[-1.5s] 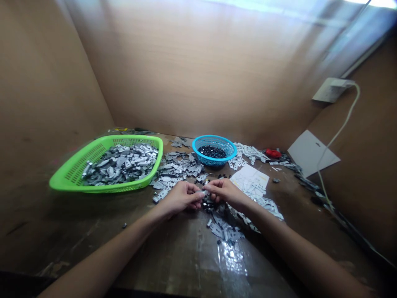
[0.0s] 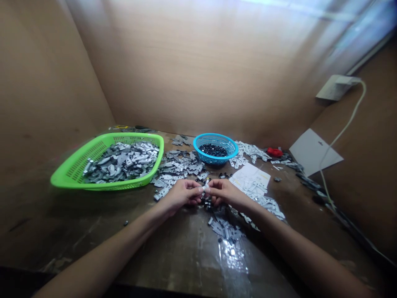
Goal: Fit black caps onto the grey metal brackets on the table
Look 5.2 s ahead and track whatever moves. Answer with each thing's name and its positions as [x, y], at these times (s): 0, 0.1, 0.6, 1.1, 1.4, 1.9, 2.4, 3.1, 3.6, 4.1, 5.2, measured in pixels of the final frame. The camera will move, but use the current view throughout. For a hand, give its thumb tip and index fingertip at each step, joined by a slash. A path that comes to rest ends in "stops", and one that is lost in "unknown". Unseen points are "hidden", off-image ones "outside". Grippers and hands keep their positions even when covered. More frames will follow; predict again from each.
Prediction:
grey metal bracket: hidden hidden hidden hidden hidden hidden hidden hidden [196, 174] [208, 184] [208, 187]
left hand: [205, 189]/[204, 191] [205, 189]/[204, 192] [206, 189]/[205, 192] [208, 194]/[208, 197] [203, 185]/[205, 190] [207, 189]/[208, 189] [168, 155]/[166, 141] [181, 174]/[183, 171] [194, 174]/[198, 171] [206, 184]/[205, 189] [204, 190]/[201, 195]
right hand: [208, 190]/[207, 192] [209, 187]/[208, 192] [208, 186]/[209, 192] [208, 185]/[210, 191] [211, 189]/[206, 183] [211, 186]/[211, 188] [216, 178]/[212, 175] [213, 187]/[208, 178] [213, 180]/[208, 176] [216, 178]/[212, 175] [222, 181]/[220, 181]

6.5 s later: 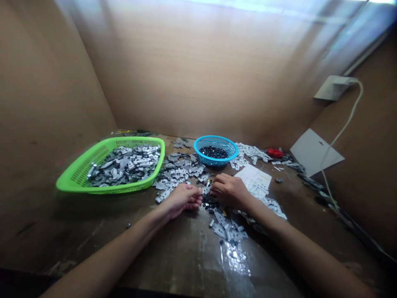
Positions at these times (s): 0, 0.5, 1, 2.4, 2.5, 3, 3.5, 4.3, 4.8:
right hand: [213, 193]/[214, 191] [229, 178]/[227, 178] [224, 184]/[223, 184] [228, 186]/[223, 187] [227, 187]/[221, 187] [227, 192]/[224, 191] [208, 197]/[207, 194] [230, 178]/[228, 179] [247, 174]/[242, 174]

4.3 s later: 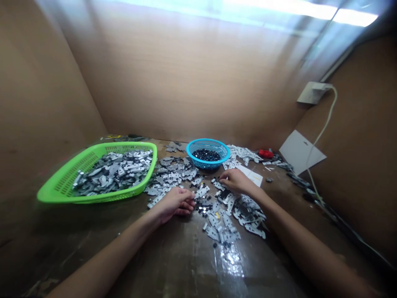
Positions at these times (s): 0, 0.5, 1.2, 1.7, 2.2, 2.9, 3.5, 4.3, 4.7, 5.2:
flat grey metal cover plate: hidden hidden [230, 178] [218, 180] [206, 188] [204, 193] [202, 192] stops
right hand: [222, 180]/[221, 182] [239, 176]/[235, 176] [240, 186]/[237, 185] [223, 179]/[216, 173] [211, 184]/[211, 183] [208, 189]/[210, 188] [208, 188]/[208, 187] [207, 186]/[207, 194] [206, 185]/[204, 192] [203, 194]/[205, 198]

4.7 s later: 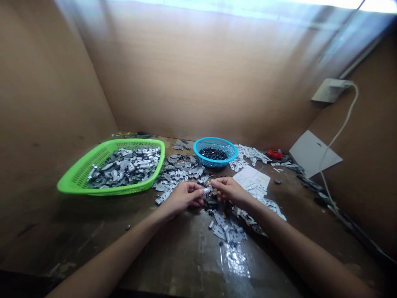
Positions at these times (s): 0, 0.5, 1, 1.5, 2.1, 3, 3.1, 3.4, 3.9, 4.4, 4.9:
grey metal bracket: [207, 191] [206, 192] [186, 166] hidden hidden hidden hidden hidden hidden hidden hidden
flat grey metal cover plate: [208, 190] [207, 191] [186, 164] hidden hidden hidden hidden hidden hidden hidden hidden
grey metal bracket: hidden hidden hidden hidden [205, 183] [206, 188] stops
left hand: [205, 191]/[206, 195] [205, 192]/[206, 195] [180, 166]/[188, 167] [181, 177]/[182, 178] [204, 186]/[203, 180] [202, 188]/[200, 193] [203, 190]/[200, 196] stops
right hand: [213, 183]/[210, 190] [210, 192]/[212, 196] [215, 178]/[209, 177] [221, 175]/[217, 172] [214, 192]/[209, 184] [219, 194]/[217, 193] [220, 190]/[218, 190] [221, 188]/[220, 188] [215, 193]/[215, 193] [215, 194]/[217, 193] [233, 187]/[231, 188]

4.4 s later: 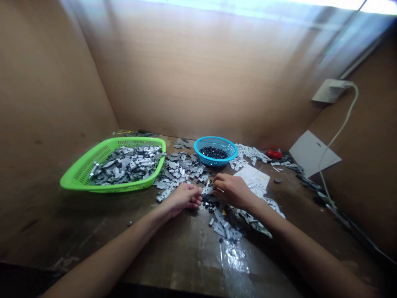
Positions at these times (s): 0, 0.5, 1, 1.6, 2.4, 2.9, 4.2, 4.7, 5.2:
right hand: [215, 192]/[217, 191] [233, 185]/[231, 186] [229, 191]/[226, 189] [224, 181]/[221, 180] [209, 199]/[209, 196] [208, 200]/[206, 196] [232, 172]/[226, 172] [222, 190]/[217, 186] [223, 188]/[220, 187]

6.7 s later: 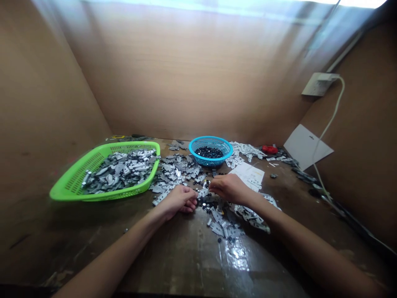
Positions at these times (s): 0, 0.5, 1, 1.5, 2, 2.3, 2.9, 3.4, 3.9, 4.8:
flat grey metal cover plate: hidden hidden [214, 181] [209, 184] [206, 189] [206, 190] [206, 190] [205, 189] [205, 190] [201, 191]
right hand: [213, 190]/[212, 190] [213, 192]/[212, 192] [217, 176]/[213, 175] [215, 179]/[213, 177] [210, 184]/[211, 184] [210, 185]/[211, 184] [210, 185]/[211, 185] [211, 184]/[211, 184] [211, 186]/[210, 177] [206, 188]/[209, 192]

